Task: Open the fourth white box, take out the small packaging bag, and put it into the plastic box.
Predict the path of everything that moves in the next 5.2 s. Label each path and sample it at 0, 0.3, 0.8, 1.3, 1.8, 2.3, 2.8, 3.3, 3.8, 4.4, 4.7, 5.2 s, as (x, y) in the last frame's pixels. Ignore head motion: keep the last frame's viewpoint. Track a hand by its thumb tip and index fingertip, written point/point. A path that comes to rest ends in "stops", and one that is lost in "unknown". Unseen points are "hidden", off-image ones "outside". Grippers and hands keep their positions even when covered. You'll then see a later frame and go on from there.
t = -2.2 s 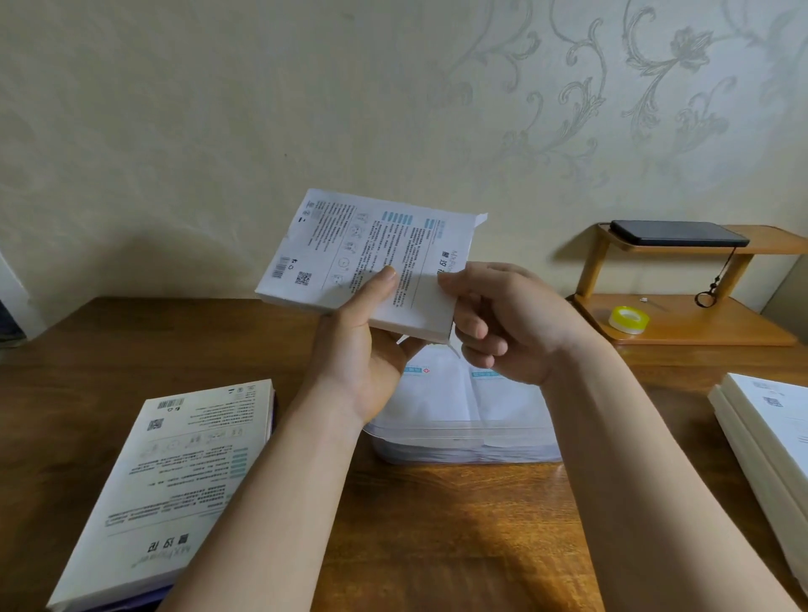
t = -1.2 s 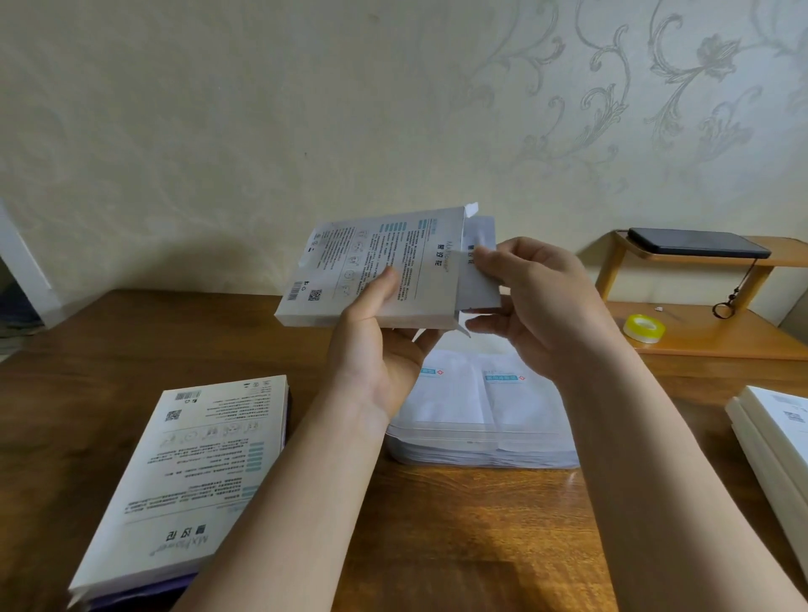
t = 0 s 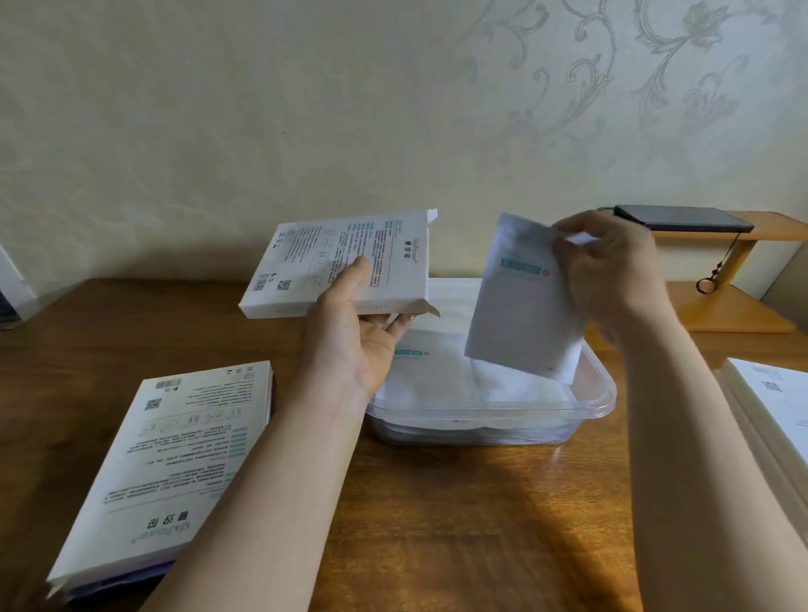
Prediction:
white printed cardboard box: (343, 265) (348, 264) (349, 263) (350, 262) (351, 264) (353, 262) (353, 263) (354, 262) (355, 261) (354, 262) (356, 263) (371, 255)
small white sachet: (528, 299) (517, 343) (514, 355) (507, 351) (514, 388) (496, 375) (496, 377) (495, 376) (487, 373) (495, 374) (517, 373) (517, 373)
left hand: (376, 260)/(371, 250) (380, 260)/(375, 250) (382, 262)/(376, 252) (383, 262)/(376, 250) (383, 262)/(377, 252) (383, 262)/(376, 250) (384, 263)/(377, 251) (385, 264)/(376, 250) (385, 263)/(377, 251) (385, 263)/(378, 250) (385, 263)/(380, 251) (394, 262)/(391, 241)
right hand: (559, 239)/(550, 240) (524, 285)/(500, 284) (520, 298)/(505, 306) (512, 299)/(501, 306) (464, 387)/(443, 329) (486, 406)/(479, 343) (485, 422)/(472, 341) (473, 404)/(472, 338) (452, 406)/(471, 346) (482, 400)/(476, 342) (467, 337)/(470, 296) (446, 270)/(456, 281)

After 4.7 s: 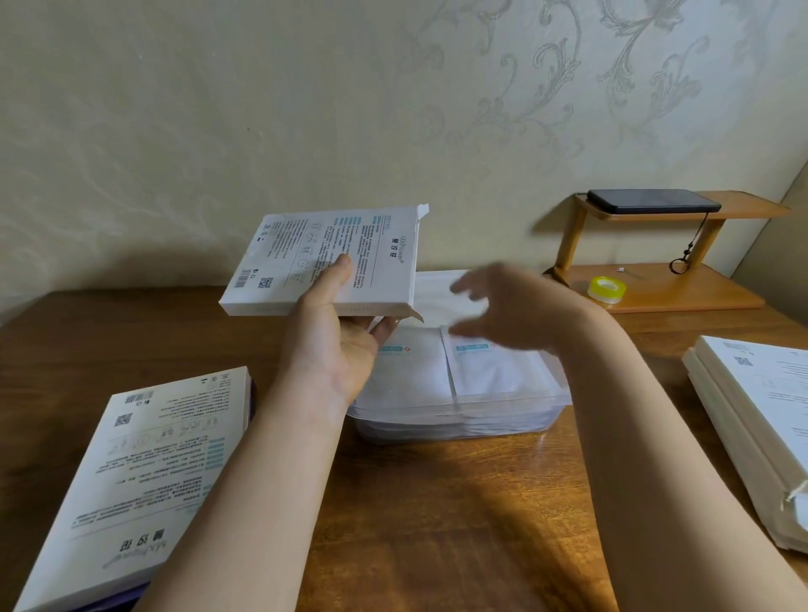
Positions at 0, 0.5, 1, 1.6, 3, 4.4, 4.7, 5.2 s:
white printed cardboard box: (328, 261) (343, 252) (341, 244) (311, 256) (289, 261) (293, 258) (296, 257) (321, 243)
small white sachet: hidden hidden hidden (427, 233) (419, 343) (399, 366) (400, 366) (411, 367)
left hand: (358, 259)/(353, 248) (367, 259)/(364, 236) (370, 256)/(362, 228) (339, 257)/(337, 241) (316, 259)/(310, 246) (319, 261)/(308, 248) (322, 261)/(307, 248) (347, 256)/(339, 228)
right hand: (447, 330)/(448, 289) (421, 264)/(430, 274) (411, 277)/(425, 281) (441, 230)/(468, 248) (435, 295)/(419, 291) (394, 401)/(374, 336) (395, 404)/(374, 337) (420, 251)/(404, 259)

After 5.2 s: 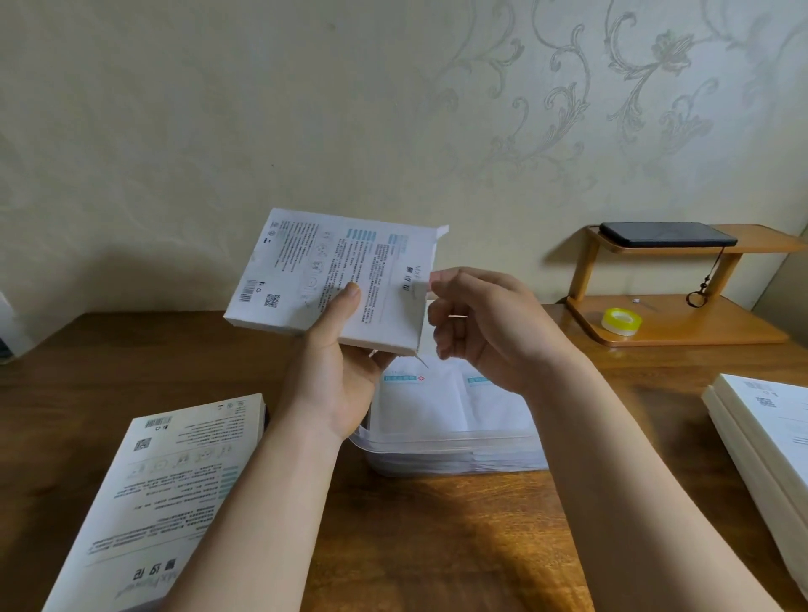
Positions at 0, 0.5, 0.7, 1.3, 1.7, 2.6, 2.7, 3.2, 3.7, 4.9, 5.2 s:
white printed cardboard box: (337, 278) (359, 270) (349, 267) (369, 267) (375, 271) (345, 277) (344, 279) (329, 290) (332, 290) stops
small white sachet: hidden hidden hidden hidden hidden (456, 285) (455, 283) (505, 250) (504, 351) (488, 404) (482, 401)
left hand: (361, 291)/(355, 263) (384, 281)/(382, 251) (375, 279)/(369, 249) (398, 287)/(395, 252) (394, 286)/(398, 259) (374, 282)/(377, 263) (374, 284)/(372, 268) (357, 289)/(354, 274) (362, 290)/(358, 275) stops
right hand: (432, 286)/(416, 294) (454, 279)/(445, 309) (451, 292)/(418, 290) (474, 271)/(452, 261) (453, 264)/(435, 263) (488, 229)/(462, 261) (464, 264)/(459, 268) (566, 256)/(537, 223) (527, 295)/(507, 288) (478, 431)/(461, 364) (479, 433)/(466, 357)

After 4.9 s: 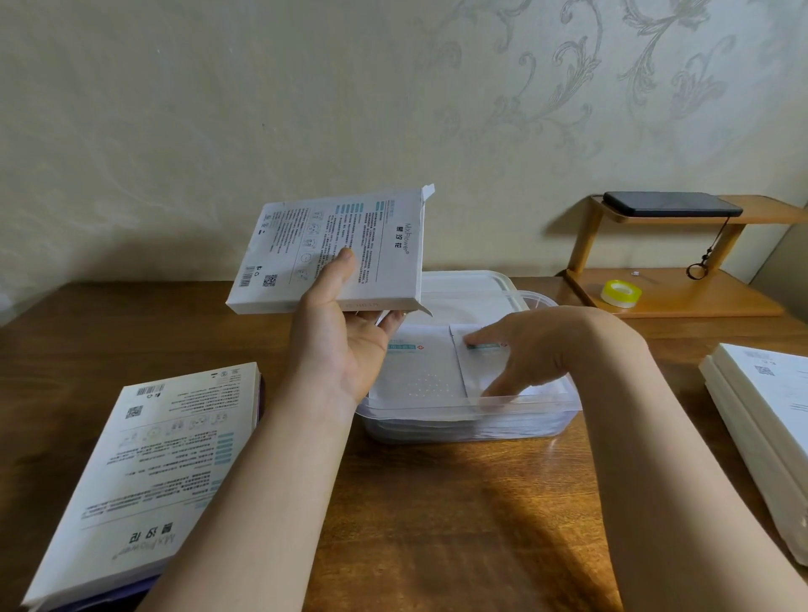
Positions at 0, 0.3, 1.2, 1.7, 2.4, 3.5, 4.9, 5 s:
white printed cardboard box: (333, 250) (333, 249) (334, 248) (334, 250) (337, 249) (367, 230) (294, 237) (297, 241)
small white sachet: (492, 367) (486, 365) (510, 379) stops
small white sachet: hidden hidden hidden hidden hidden hidden (446, 324) (433, 339)
left hand: (360, 253)/(359, 239) (360, 252)/(361, 240) (361, 253)/(359, 242) (359, 253)/(354, 238) (362, 255)/(359, 239) (402, 258)/(387, 220) (328, 243)/(323, 231) (332, 245)/(326, 231)
right hand: (477, 399)/(460, 334) (479, 401)/(465, 327) (396, 394)/(379, 319) (401, 392)/(390, 317) (440, 368)/(456, 305) (438, 261)/(429, 259) (474, 291)/(460, 290) (461, 305)/(448, 306)

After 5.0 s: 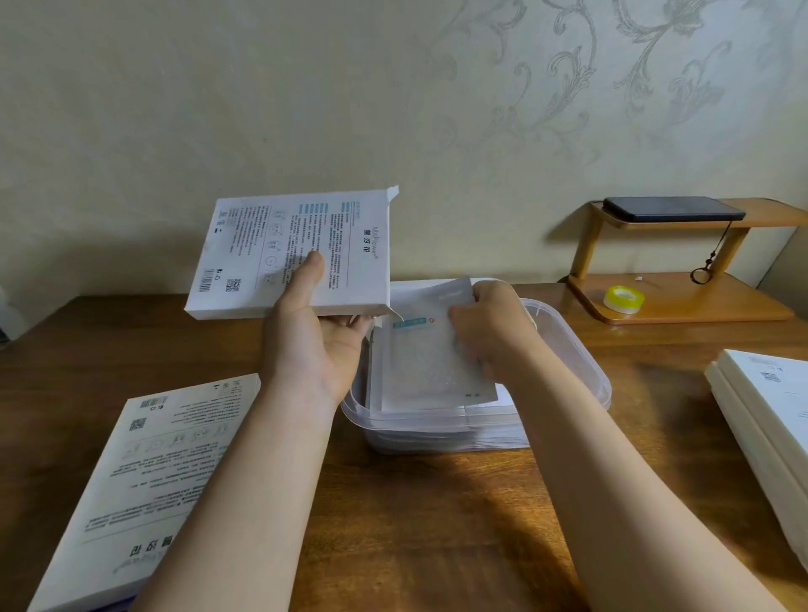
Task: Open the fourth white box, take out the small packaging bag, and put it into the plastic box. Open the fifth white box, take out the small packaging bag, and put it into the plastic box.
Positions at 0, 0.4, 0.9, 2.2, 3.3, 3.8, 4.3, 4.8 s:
white printed cardboard box: (295, 254) (307, 258) (309, 258) (319, 250) outside outside outside outside
small white sachet: (433, 348) (421, 360) (405, 374) (429, 385) stops
left hand: (330, 257)/(324, 243) (342, 264)/(328, 245) (343, 267)/(330, 249) (354, 268)/(346, 240) outside outside (697, 396)/(727, 426) (158, 424)/(177, 410)
right hand: (460, 314)/(448, 315) (428, 344)/(451, 327) (378, 406)/(369, 326) (435, 267)/(431, 260) outside outside outside/(776, 488) (244, 468)/(257, 467)

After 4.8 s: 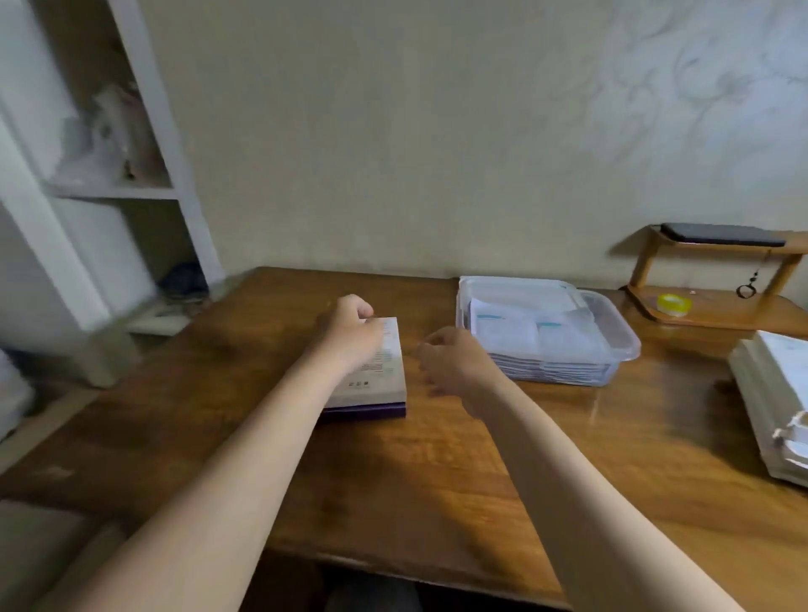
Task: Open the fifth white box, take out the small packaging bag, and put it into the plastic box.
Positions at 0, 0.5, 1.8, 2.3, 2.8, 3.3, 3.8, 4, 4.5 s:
white printed cardboard box: (370, 363) (354, 359) (504, 248) (495, 253) (491, 244) (497, 243) (496, 243) (488, 247) (483, 241)
left hand: (373, 318)/(377, 315) (334, 351)/(344, 347) (529, 263)/(520, 243) (516, 267)/(511, 242) (511, 265)/(502, 242) (516, 270)/(507, 247) (510, 267)/(513, 246) (505, 261)/(499, 242) (502, 261)/(495, 243)
right hand: (415, 345)/(418, 349) (379, 363)/(389, 363) (533, 262)/(550, 238) (538, 276)/(534, 247) (515, 253)/(545, 263) (519, 270)/(519, 283) (521, 271)/(521, 290) (533, 267)/(528, 280) (516, 258)/(521, 271)

